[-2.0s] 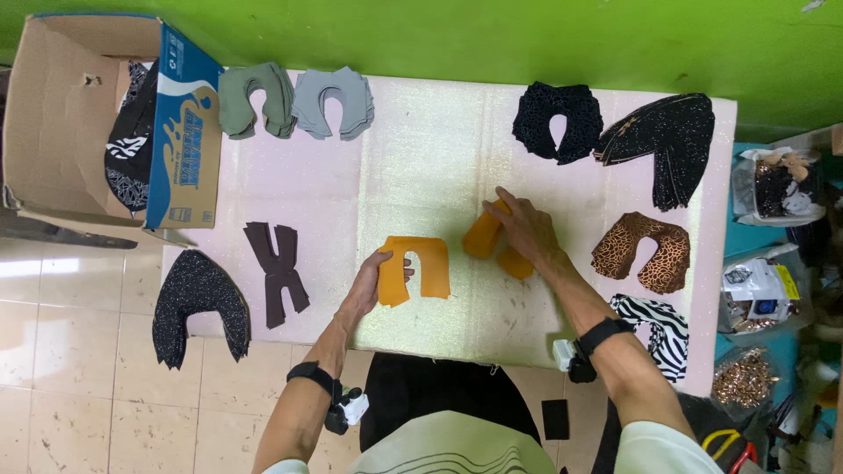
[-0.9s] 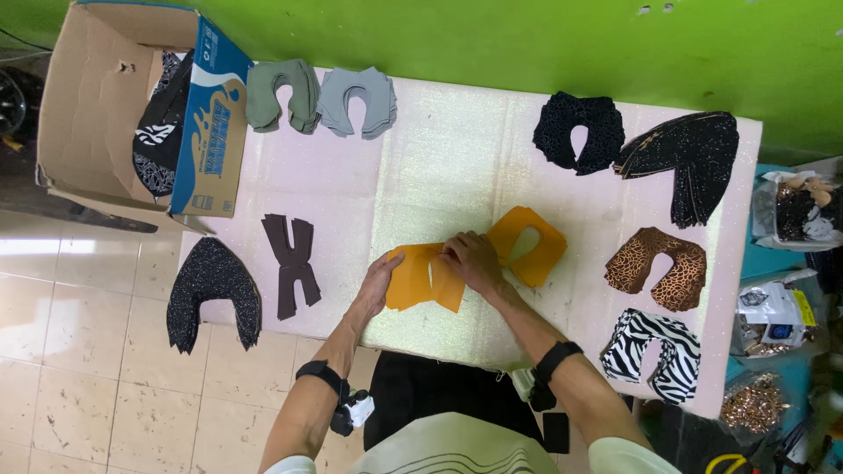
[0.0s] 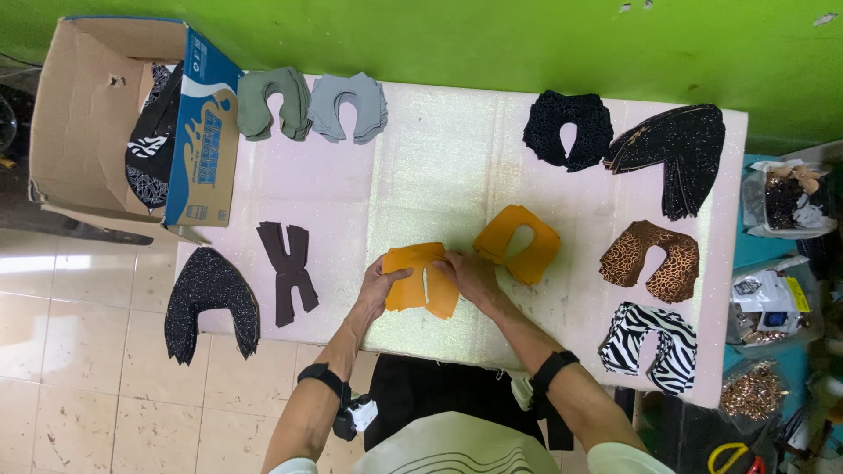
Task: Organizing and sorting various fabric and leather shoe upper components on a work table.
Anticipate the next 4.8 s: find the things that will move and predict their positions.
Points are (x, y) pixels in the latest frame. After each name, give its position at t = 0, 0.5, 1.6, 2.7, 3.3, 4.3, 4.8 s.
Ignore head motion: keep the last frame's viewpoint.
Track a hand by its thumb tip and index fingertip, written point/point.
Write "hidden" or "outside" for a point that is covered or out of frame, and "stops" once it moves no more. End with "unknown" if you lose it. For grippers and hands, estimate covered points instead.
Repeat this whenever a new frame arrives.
orange U-shaped leather piece: (433, 273) (433, 278) (522, 230) (520, 230) hidden hidden hidden
orange U-shaped leather piece: hidden hidden hidden (438, 273) (511, 235) (519, 231) (519, 231)
left hand: (411, 271)/(406, 257) (410, 267)/(406, 255) (400, 260)/(407, 257) (413, 270)/(410, 253) (401, 255)/(410, 250) stops
right hand: (436, 265)/(446, 261) (427, 270)/(438, 265) (462, 254)/(467, 238) (435, 267)/(442, 267) (518, 233)/(522, 229) (435, 270)/(439, 264) (439, 267)/(443, 262)

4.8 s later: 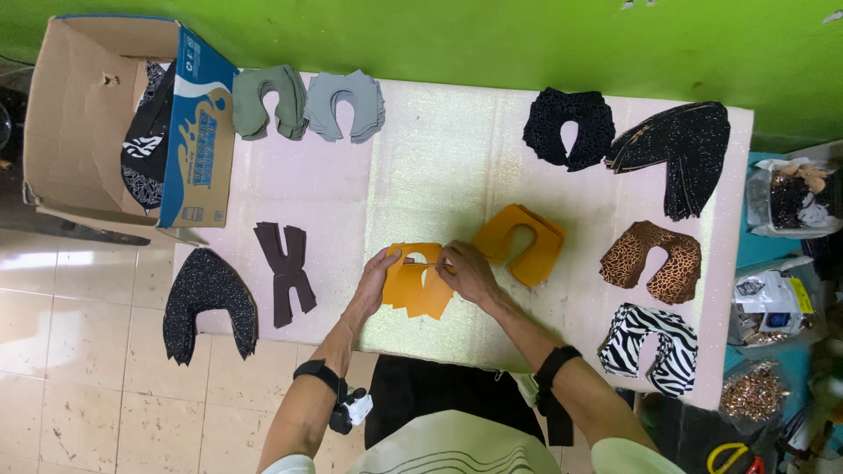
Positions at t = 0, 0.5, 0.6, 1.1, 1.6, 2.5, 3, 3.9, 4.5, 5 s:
stack of orange leather uppers: (408, 271) (412, 273) (412, 272) (422, 269) (413, 270) (412, 272) (420, 270) (442, 264) (533, 249) hidden
orange U-shaped leather piece: (427, 279) (435, 276) (433, 276) (511, 236) (522, 235) (522, 235) (522, 235) hidden hidden hidden
orange U-shaped leather piece: hidden hidden hidden hidden (434, 271) (435, 286) (441, 290) (521, 226) (521, 226) hidden
left hand: (399, 253)/(406, 249) (416, 264)/(417, 257) (417, 264)/(417, 256) (405, 255)/(415, 254) (412, 263)/(414, 254) (403, 254)/(412, 252) (411, 254)/(415, 251) (430, 251)/(443, 256) (532, 230)/(535, 236) (538, 244)/(525, 193)
right hand: (439, 268)/(443, 262) (435, 266)/(439, 258) (429, 268)/(436, 262) (514, 235)/(517, 224) (442, 266)/(445, 249) (444, 278)/(452, 273) (453, 281)/(457, 276) (457, 269)/(457, 253) (536, 257)/(537, 251) (544, 239)/(574, 199)

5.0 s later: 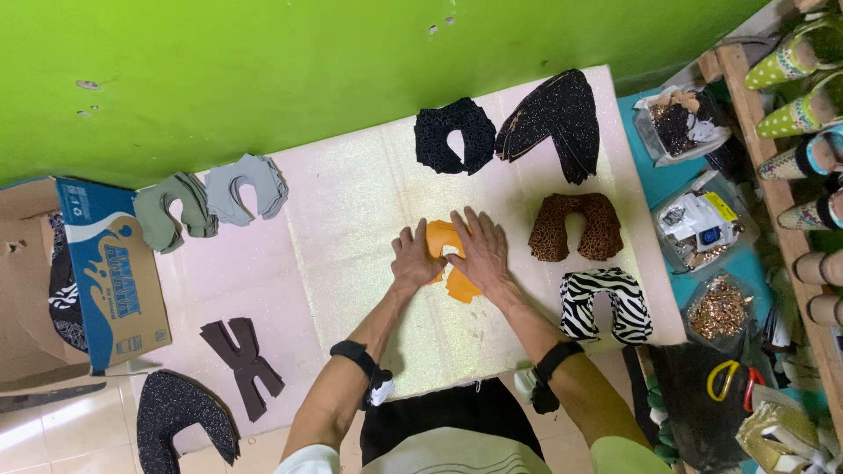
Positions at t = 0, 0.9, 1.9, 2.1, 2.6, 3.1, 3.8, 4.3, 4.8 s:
pile of orange leather uppers: (449, 248) (453, 263) (354, 214) (355, 214) (353, 212) (357, 210) (349, 192) (341, 188) (328, 163)
left hand: (448, 263)/(419, 220) (439, 263)/(432, 243) (336, 224)/(296, 182) (334, 218)/(313, 184) (330, 216)/(307, 190) (331, 214)/(316, 185) (323, 188)/(313, 164) (324, 181)/(306, 158) (262, 173)/(235, 176)
right hand: (448, 257)/(457, 214) (448, 260)/(450, 243) (334, 214)/(348, 165) (341, 219)/(344, 169) (346, 222)/(345, 176) (350, 213)/(356, 180) (335, 186)/(329, 154) (327, 175)/(322, 154) (320, 147)/(319, 117)

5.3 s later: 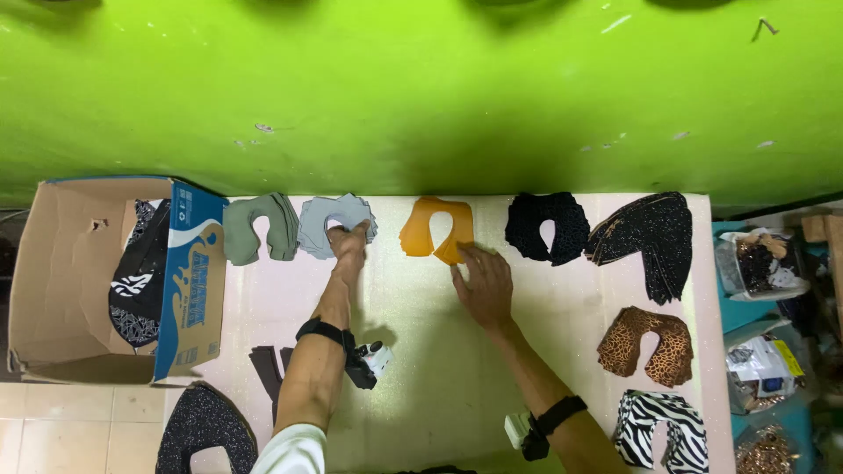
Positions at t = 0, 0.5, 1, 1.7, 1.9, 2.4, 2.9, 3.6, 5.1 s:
stack of gray uppers: (336, 220) (410, 355) (424, 375) (424, 379) (423, 374) (424, 373) (434, 380) (434, 380) (440, 389)
gray U-shaped upper piece: hidden hidden hidden (421, 368) (420, 365) (420, 366) (434, 324) (506, 311) (500, 318)
left hand: (367, 224)/(339, 230) (424, 389)/(417, 365) (440, 379)/(433, 384) (415, 393)/(410, 378) (412, 384)/(401, 380) (418, 384)/(418, 369) (411, 338)/(412, 315) (482, 325)/(482, 290) (430, 360)/(429, 343)
right hand: (453, 269)/(461, 247) (421, 350)/(431, 336) (442, 376)/(442, 358) (435, 386)/(437, 372) (430, 378)/(435, 357) (431, 383)/(434, 365) (462, 331)/(463, 337) (530, 322)/(536, 316) (457, 398)/(460, 378)

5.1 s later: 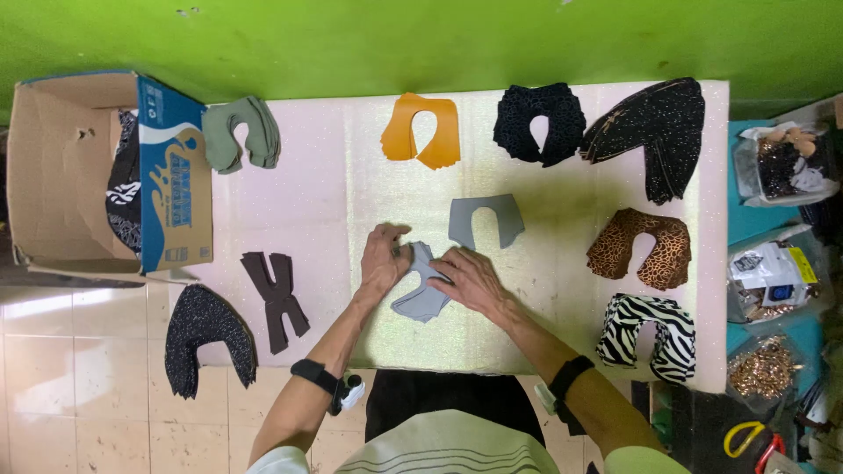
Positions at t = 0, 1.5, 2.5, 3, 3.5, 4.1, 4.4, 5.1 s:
stack of gray uppers: (424, 280) (415, 282) (417, 286) (417, 286) (412, 289) (385, 317) (378, 327) (383, 328)
gray U-shaped upper piece: hidden (410, 265) (481, 219) stops
left hand: (407, 246)/(407, 230) (400, 267)/(397, 256) (452, 231)/(447, 209) (471, 239)/(454, 198) (394, 304)/(388, 253) (371, 323)/(361, 288) (362, 324)/(355, 306) (366, 332)/(365, 313)
right hand: (432, 280)/(436, 262) (417, 271)/(430, 272) (508, 220)/(511, 207) (491, 228)/(503, 202) (421, 296)/(431, 276) (391, 332)/(402, 311) (389, 339)/(392, 336) (393, 342)/(396, 337)

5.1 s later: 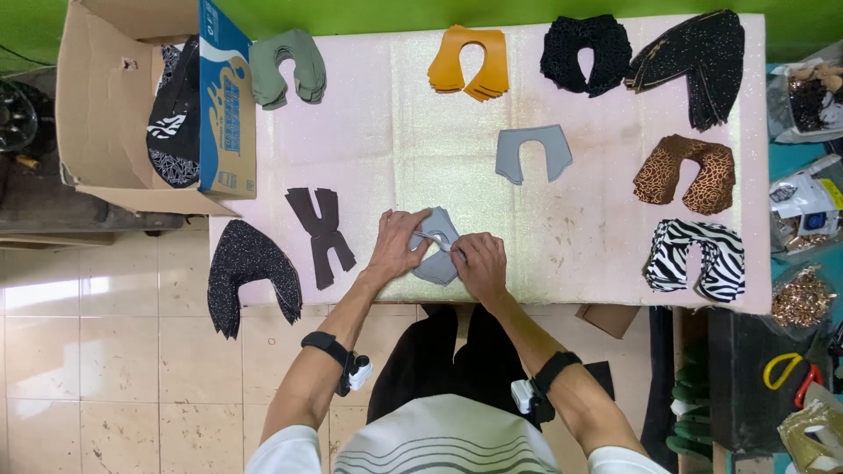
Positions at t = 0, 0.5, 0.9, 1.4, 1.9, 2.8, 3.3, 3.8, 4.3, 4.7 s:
gray U-shaped upper piece: (435, 233) (471, 205) (523, 171) (526, 146) stops
gray U-shaped upper piece: hidden hidden hidden hidden hidden (431, 235) (433, 238) (440, 234) (499, 211) (526, 168)
left hand: (426, 241)/(426, 221) (450, 195)/(454, 197) (492, 173)/(489, 163) (502, 160)/(495, 146) (420, 205)/(422, 189) (416, 237)/(415, 227) (424, 247)/(423, 224) (429, 230)/(430, 226) (489, 215)/(488, 191) (500, 181)/(494, 151)
right hand: (452, 253)/(455, 246) (498, 207)/(494, 210) (554, 175)/(552, 167) (559, 152)/(564, 144) (482, 207)/(482, 201) (447, 252)/(454, 243) (444, 254)/(451, 230) (459, 243)/(456, 242) (521, 201)/(512, 202) (550, 171)/(550, 162)

